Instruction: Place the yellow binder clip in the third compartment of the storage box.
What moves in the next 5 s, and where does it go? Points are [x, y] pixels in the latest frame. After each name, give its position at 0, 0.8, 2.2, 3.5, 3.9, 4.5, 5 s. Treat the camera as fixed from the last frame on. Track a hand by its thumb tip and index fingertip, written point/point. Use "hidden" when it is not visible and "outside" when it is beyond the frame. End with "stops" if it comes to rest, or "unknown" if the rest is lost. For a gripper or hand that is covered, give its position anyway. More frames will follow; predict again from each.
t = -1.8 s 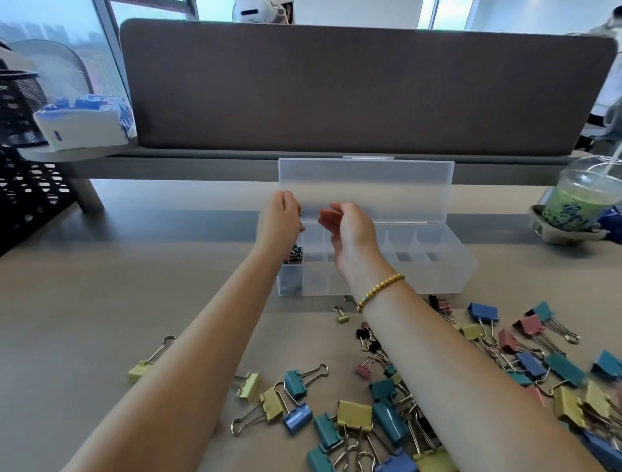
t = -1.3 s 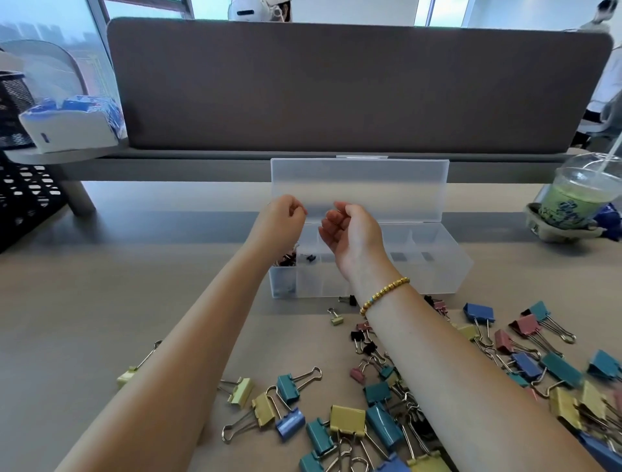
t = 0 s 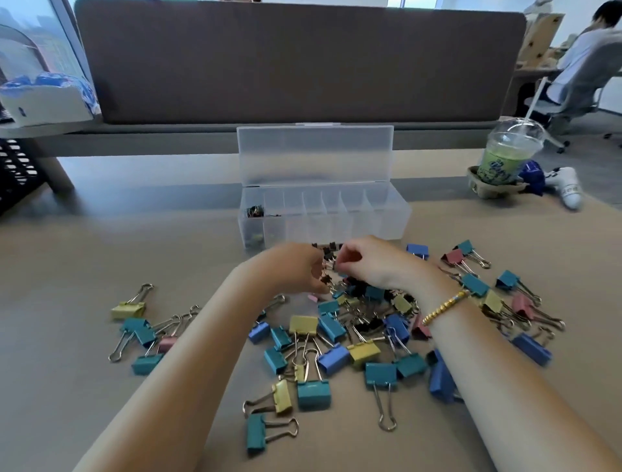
handful of small, mostly black binder clips: hidden hidden [305, 267] [298, 265] [294, 264] [294, 246] [288, 239]
handful of small mixed-color binder clips: hidden hidden [331, 268] [318, 267] [317, 264] [335, 254] [350, 245]
left hand: [330, 285]/[318, 275] [335, 319]/[334, 286] [311, 281]/[313, 240] [296, 275]/[304, 251] [302, 272]/[301, 258] [302, 248]/[299, 241] [300, 231]/[300, 236]
right hand: [333, 265]/[331, 267] [328, 286]/[340, 274] [319, 299]/[325, 237] [300, 279]/[308, 238] [301, 274]/[315, 251] [312, 262]/[320, 248] [348, 217]/[340, 228]

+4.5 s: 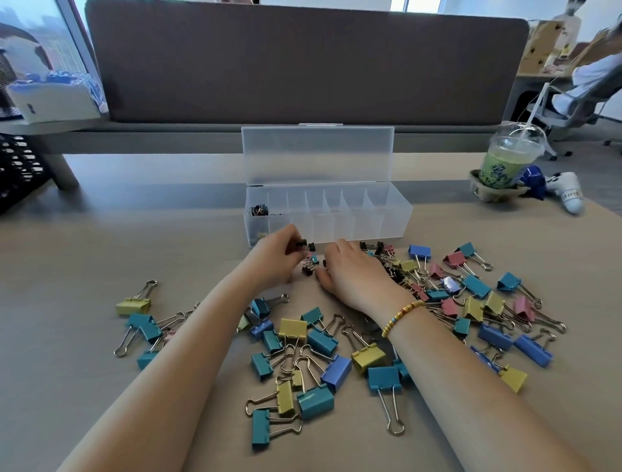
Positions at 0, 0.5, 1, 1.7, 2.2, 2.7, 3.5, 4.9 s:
handful of small, mostly black binder clips: [298, 246] [293, 239] [285, 246] hidden hidden hidden [273, 250] hidden
handful of small mixed-color binder clips: [338, 255] [354, 246] [367, 245] [312, 270] [334, 254] [359, 237] hidden hidden
left hand: [306, 249]/[303, 242] [305, 231]/[305, 236] [293, 224]/[301, 226] [308, 278]/[285, 277] [304, 284]/[292, 284] [312, 291]/[282, 294] [279, 218]/[282, 238] [321, 263]/[289, 242]
right hand: [316, 262]/[324, 249] [352, 219]/[344, 229] [355, 217]/[356, 226] [307, 270]/[302, 258] [314, 268]/[322, 261] [350, 219]/[355, 228] [347, 231]/[331, 234] [328, 244]/[335, 248]

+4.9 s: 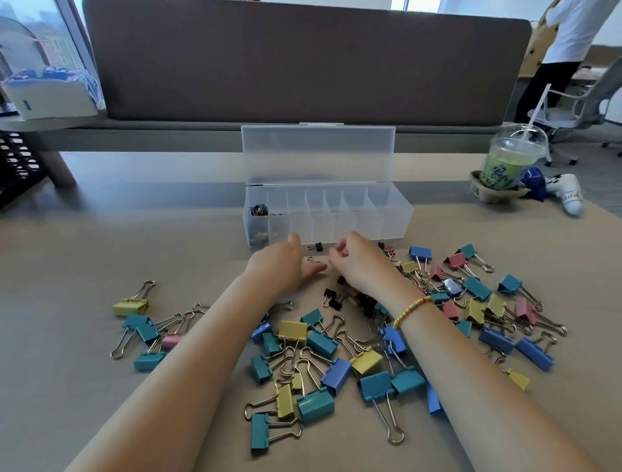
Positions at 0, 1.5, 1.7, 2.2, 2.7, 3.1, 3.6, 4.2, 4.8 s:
handful of small, mostly black binder clips: hidden hidden hidden hidden [287, 239] [305, 249] [323, 259] [324, 255] [313, 248]
handful of small mixed-color binder clips: hidden hidden hidden hidden [369, 231] hidden hidden hidden [395, 243]
left hand: [321, 264]/[288, 242] [284, 258]/[278, 252] [284, 261]/[281, 260] [308, 244]/[303, 265] [294, 197]/[302, 227] [315, 244]/[315, 241] [330, 266]/[319, 248] [320, 256]/[313, 254] [314, 212]/[322, 244]
right hand: [329, 245]/[335, 249] [307, 251]/[319, 244] [319, 253]/[323, 247] [327, 244]/[328, 250] [357, 208]/[363, 219] [349, 239]/[337, 246] [358, 277]/[351, 269] [343, 247]/[347, 261] [397, 201]/[382, 227]

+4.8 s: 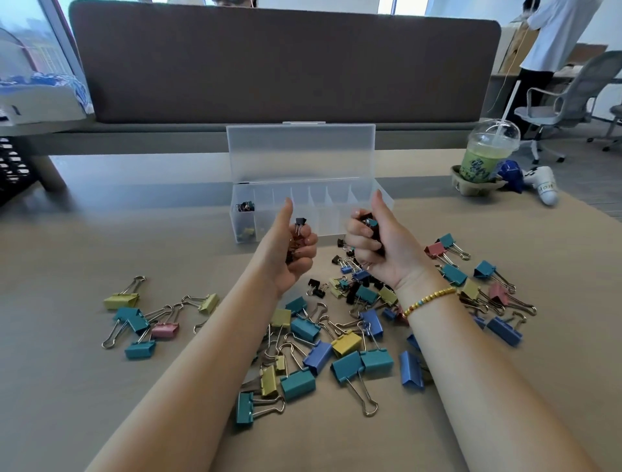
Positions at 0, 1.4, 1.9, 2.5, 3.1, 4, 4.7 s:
handful of small, mostly black binder clips: [295, 239] [303, 269] [308, 264] [291, 233] [315, 264] hidden [298, 240]
left hand: [296, 205]/[303, 235] [312, 274]/[289, 274] [301, 259]/[295, 260] [295, 215]/[297, 222] [319, 263]/[323, 250] [314, 246]/[308, 247] [306, 217]/[320, 216]
right hand: [373, 192]/[359, 217] [324, 272]/[326, 251] [326, 261]/[333, 255] [369, 194]/[363, 210] [325, 271]/[331, 252] [343, 274]/[336, 263] [363, 219]/[352, 221]

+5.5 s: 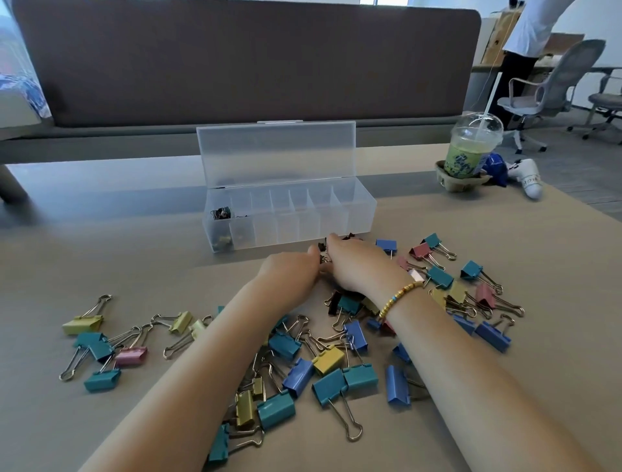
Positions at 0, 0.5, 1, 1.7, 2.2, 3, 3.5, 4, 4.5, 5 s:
clear plastic storage box: [284, 191] [284, 191] [284, 191] [284, 191] [284, 191] [284, 191] [284, 191] [284, 191] [284, 191] [292, 180]
handful of small, mostly black binder clips: hidden hidden hidden [281, 249] [191, 180] [219, 202] [230, 210] [222, 209] stops
handful of small mixed-color binder clips: hidden hidden [369, 236] [379, 221] [273, 184] [243, 216] stops
left hand: [310, 267]/[306, 256] [289, 268]/[297, 255] [300, 269]/[291, 262] [284, 214]/[284, 232] [185, 166]/[194, 171] [208, 170]/[214, 167] [240, 175]/[245, 185] [237, 188]/[252, 176] [211, 168]/[213, 181] [201, 154]/[215, 166]
right hand: [326, 260]/[332, 249] [332, 251]/[337, 249] [354, 220]/[361, 223] [371, 199]/[374, 205] [274, 168]/[270, 170] [247, 174]/[234, 175] [264, 174]/[253, 171] [276, 169]/[264, 166] [248, 207]/[266, 223] [265, 232]/[263, 230]

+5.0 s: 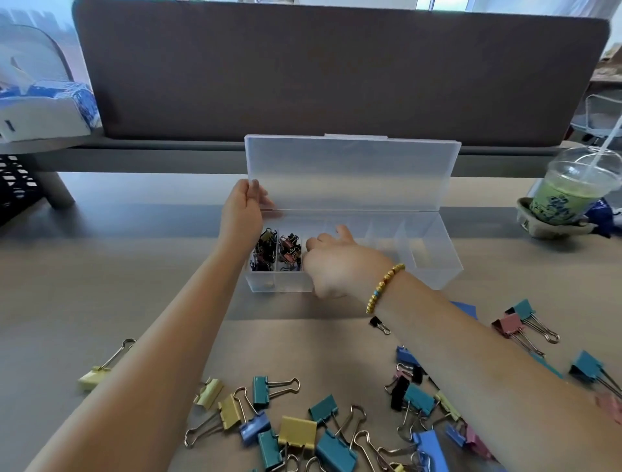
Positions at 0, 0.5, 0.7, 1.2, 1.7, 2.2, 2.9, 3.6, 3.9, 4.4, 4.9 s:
clear plastic storage box: [351, 218] [351, 222] [348, 227] [354, 220] [351, 222] [348, 224] [343, 232] stops
bunch of small binder clips: [263, 253] [265, 254] [265, 254] [265, 253] [265, 254] [264, 253] [268, 259] [273, 266] stops
handful of small, mostly black binder clips: [266, 244] [268, 246] [268, 247] [268, 245] [268, 246] [267, 246] [271, 254] [277, 263] stops
medium teal binder clip: [419, 399] [419, 399] [419, 399] [419, 399] [419, 399] [419, 399] [419, 399] [419, 399] [418, 409] [422, 404] [395, 412]
medium yellow binder clip: [448, 405] [448, 405] [448, 405] [448, 405] [448, 405] [448, 405] [448, 405] [451, 406] [452, 407] [454, 408] [455, 417]
left hand: [249, 179]/[263, 194] [252, 182]/[266, 198] [251, 188]/[264, 202] [254, 180]/[267, 197] [252, 183]/[266, 198] [252, 187]/[265, 200] [269, 236]/[263, 250] [418, 397]/[412, 370] [373, 382]/[388, 371] [441, 428]/[449, 393] [411, 359]/[421, 330]
right hand: [314, 276]/[309, 271] [314, 276]/[315, 280] [314, 273]/[312, 288] [317, 276]/[321, 278] [300, 269]/[303, 253] [293, 255]/[293, 262] [337, 232]/[298, 229] [427, 395]/[411, 384] [423, 419]/[419, 412] [456, 418]/[454, 408] [490, 394]/[470, 420]

